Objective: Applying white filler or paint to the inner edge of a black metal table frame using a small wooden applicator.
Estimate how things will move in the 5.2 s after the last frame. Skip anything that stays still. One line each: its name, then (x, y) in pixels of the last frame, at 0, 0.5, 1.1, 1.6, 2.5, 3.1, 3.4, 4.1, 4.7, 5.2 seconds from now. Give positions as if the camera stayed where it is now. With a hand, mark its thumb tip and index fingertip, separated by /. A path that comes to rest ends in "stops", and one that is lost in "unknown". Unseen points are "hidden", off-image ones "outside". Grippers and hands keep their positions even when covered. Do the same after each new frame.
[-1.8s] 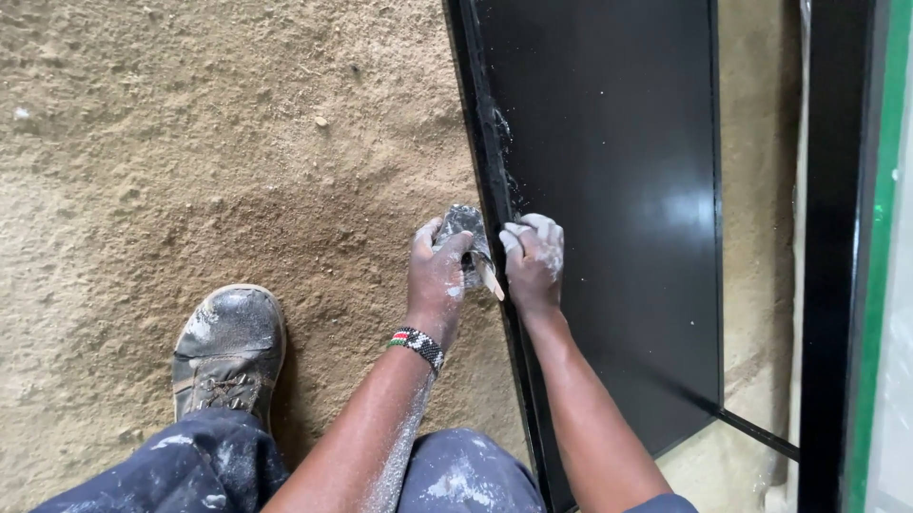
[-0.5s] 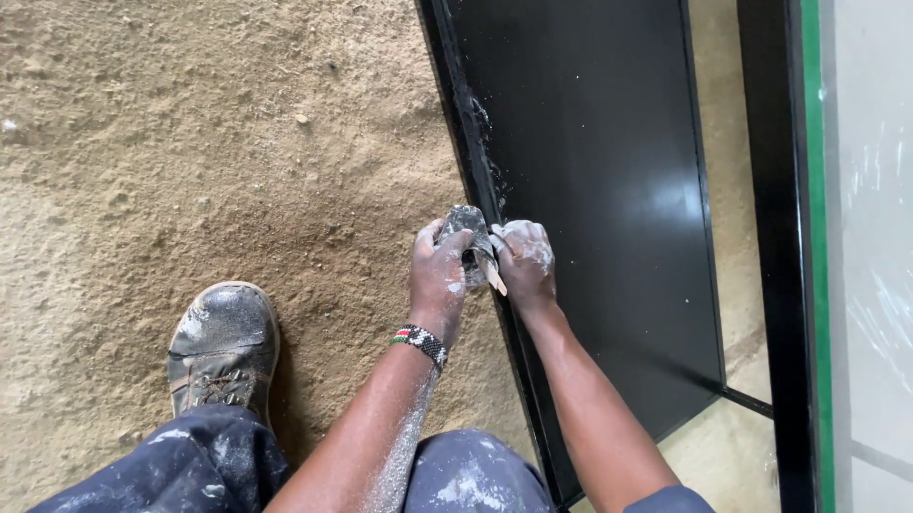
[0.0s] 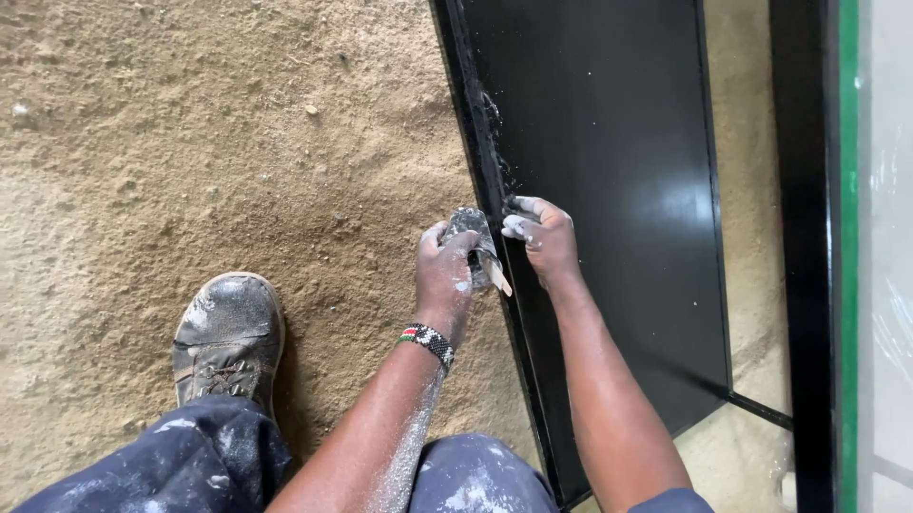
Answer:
paint-stained container with wooden stick: (472, 242) (461, 241) (449, 235) (451, 239) (454, 235) (458, 233) (452, 234) (456, 237) (456, 243) (455, 247)
small black applicator pad: (514, 208) (514, 195) hidden hidden hidden (524, 229) (512, 190) (510, 214) (509, 233) (503, 210)
left hand: (475, 231)/(447, 224) (464, 234)/(436, 225) (449, 229)/(423, 223) (451, 230)/(425, 224) (451, 231)/(426, 223) (461, 226)/(434, 217) (457, 226)/(431, 217) (455, 231)/(428, 221) (460, 233)/(434, 225) (457, 237)/(431, 230)
right hand: (508, 217)/(512, 201) (502, 200)/(507, 186) (490, 206)/(488, 193) (496, 248)/(497, 238) (492, 202)/(490, 193) (505, 233)/(513, 223) (492, 189)/(500, 185) (489, 218)/(489, 209) (500, 241)/(507, 221) (490, 208)/(493, 196)

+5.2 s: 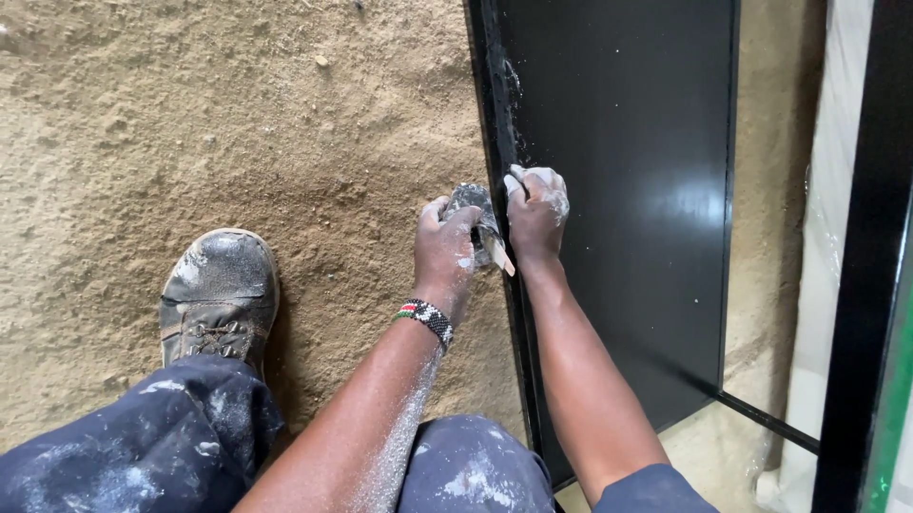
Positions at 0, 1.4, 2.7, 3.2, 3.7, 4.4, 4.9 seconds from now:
small black applicator pad: (521, 184) (521, 190) hidden hidden (527, 203) hidden hidden
left hand: (478, 209)/(448, 200) (481, 205)/(449, 196) (477, 201)/(447, 195) (478, 203)/(454, 195) (479, 206)/(451, 199) (458, 195)/(447, 195) (454, 191)/(457, 197)
right hand: (507, 181)/(511, 169) (515, 190)/(515, 184) (504, 190)/(506, 181) (519, 230)/(517, 230) (519, 204)/(518, 193) (510, 241)/(515, 236) (519, 229)/(502, 203)

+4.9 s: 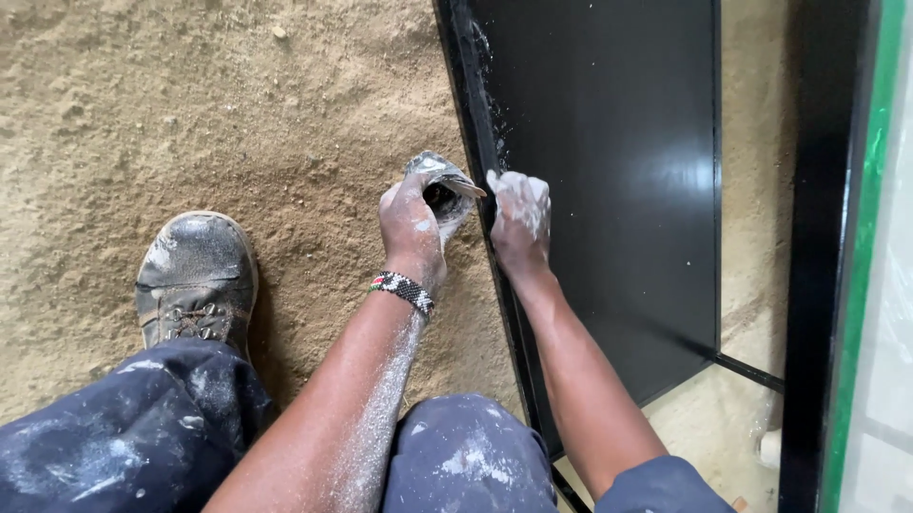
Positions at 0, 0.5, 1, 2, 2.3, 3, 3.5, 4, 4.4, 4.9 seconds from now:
paint-stained container with wooden stick: (442, 190) (456, 182) (464, 209) (434, 226) (427, 219) (440, 227) stops
small black applicator pad: hidden (518, 212) (525, 200) hidden hidden (511, 174) (514, 189) (517, 203) (519, 215) (515, 205)
left hand: (429, 167)/(434, 173) (440, 171)/(450, 173) (448, 154)/(463, 170) (427, 194)/(400, 202) (414, 186)/(392, 200) (426, 199)/(406, 208) stops
right hand: (503, 202)/(484, 176) (483, 204)/(499, 194) (500, 214)/(520, 196) (440, 267)/(451, 262) (509, 209)/(510, 212) (496, 182)/(500, 164) (479, 178)/(482, 166) (487, 225)/(486, 213) (503, 211)/(505, 206) (493, 188)/(486, 168)

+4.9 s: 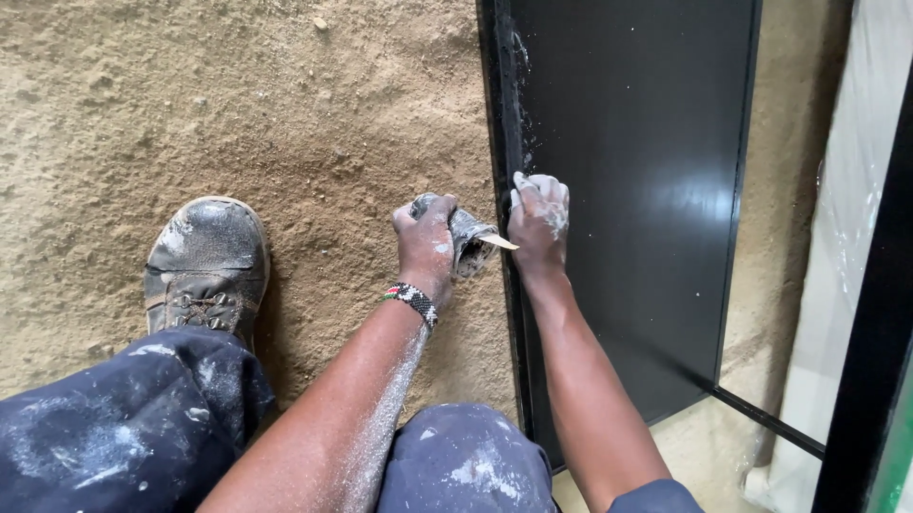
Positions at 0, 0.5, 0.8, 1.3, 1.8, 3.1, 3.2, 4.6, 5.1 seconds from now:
small black applicator pad: (539, 218) (536, 208) (535, 203) (534, 214) (533, 226) (538, 227) (537, 222) (531, 229) (528, 235)
right hand: (517, 198)/(514, 177) (512, 238)/(509, 224) (518, 195)/(523, 190) (503, 206)/(505, 194) (525, 235)/(532, 212) (521, 227)/(528, 218) (521, 219)/(530, 210) (512, 226)/(523, 217) (506, 205)/(513, 193)

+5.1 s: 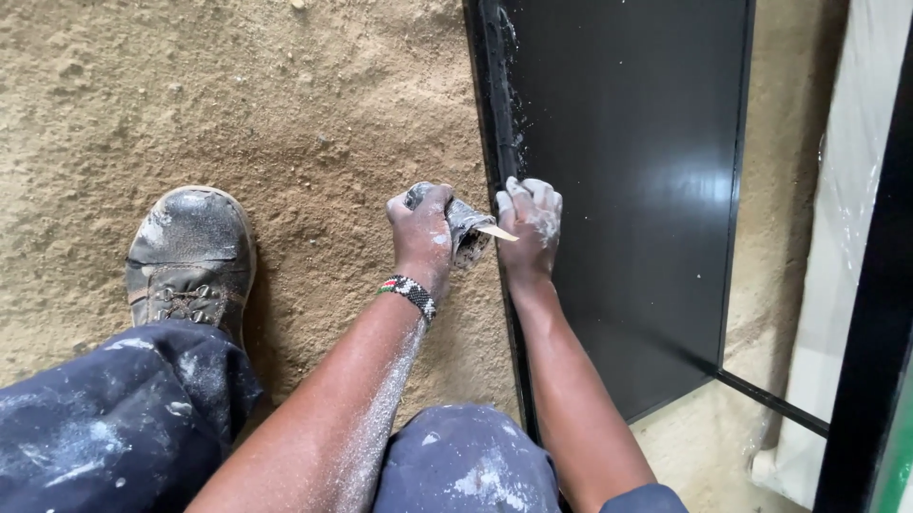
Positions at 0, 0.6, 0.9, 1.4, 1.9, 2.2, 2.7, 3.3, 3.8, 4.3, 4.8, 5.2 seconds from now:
paint-stained container with wooden stick: (458, 219) (443, 215) (445, 219) (441, 213) (452, 214) (448, 214) (447, 208) stops
small black applicator pad: (522, 224) (518, 233) (513, 209) (516, 184) (519, 159) (519, 172) (519, 191) (519, 215) (523, 221) (526, 227) (522, 232) (519, 236)
left hand: (449, 190)/(424, 193) (437, 186)/(414, 190) (435, 187)/(413, 191) (431, 184)/(410, 187) (440, 186)/(418, 188) (436, 181)/(417, 186) (436, 178)/(415, 183) stops
right hand: (499, 194)/(506, 181) (500, 234)/(509, 224) (499, 200)/(505, 195) (501, 258)/(498, 245) (504, 158)/(510, 150) (500, 160)/(495, 145) (499, 221)/(497, 215) (502, 212)/(511, 200) (503, 221)/(496, 206) (510, 223)/(517, 215) (502, 225)/(497, 210) (509, 234)/(512, 221)

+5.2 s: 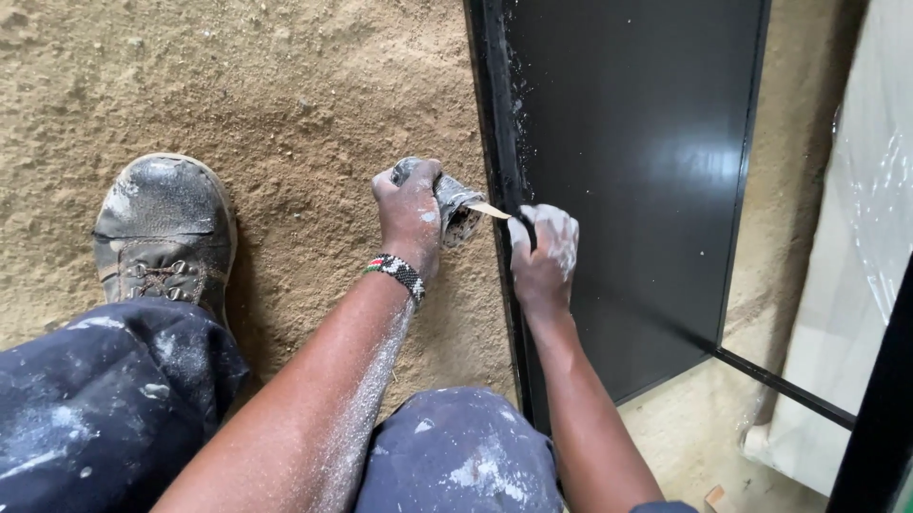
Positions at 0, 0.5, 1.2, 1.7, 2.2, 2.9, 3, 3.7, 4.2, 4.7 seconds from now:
small black applicator pad: (526, 225) (526, 220) (525, 213) (515, 223) (529, 198) (529, 246) (532, 234) (522, 249) stops
right hand: (517, 224)/(520, 210) (505, 206)/(506, 195) (512, 210)/(517, 203) (500, 230)/(500, 222) (513, 194)/(524, 183) (517, 245)/(522, 238) (515, 231)/(524, 224) (508, 261)/(509, 248) (492, 191)/(497, 178) (510, 248)/(510, 240)

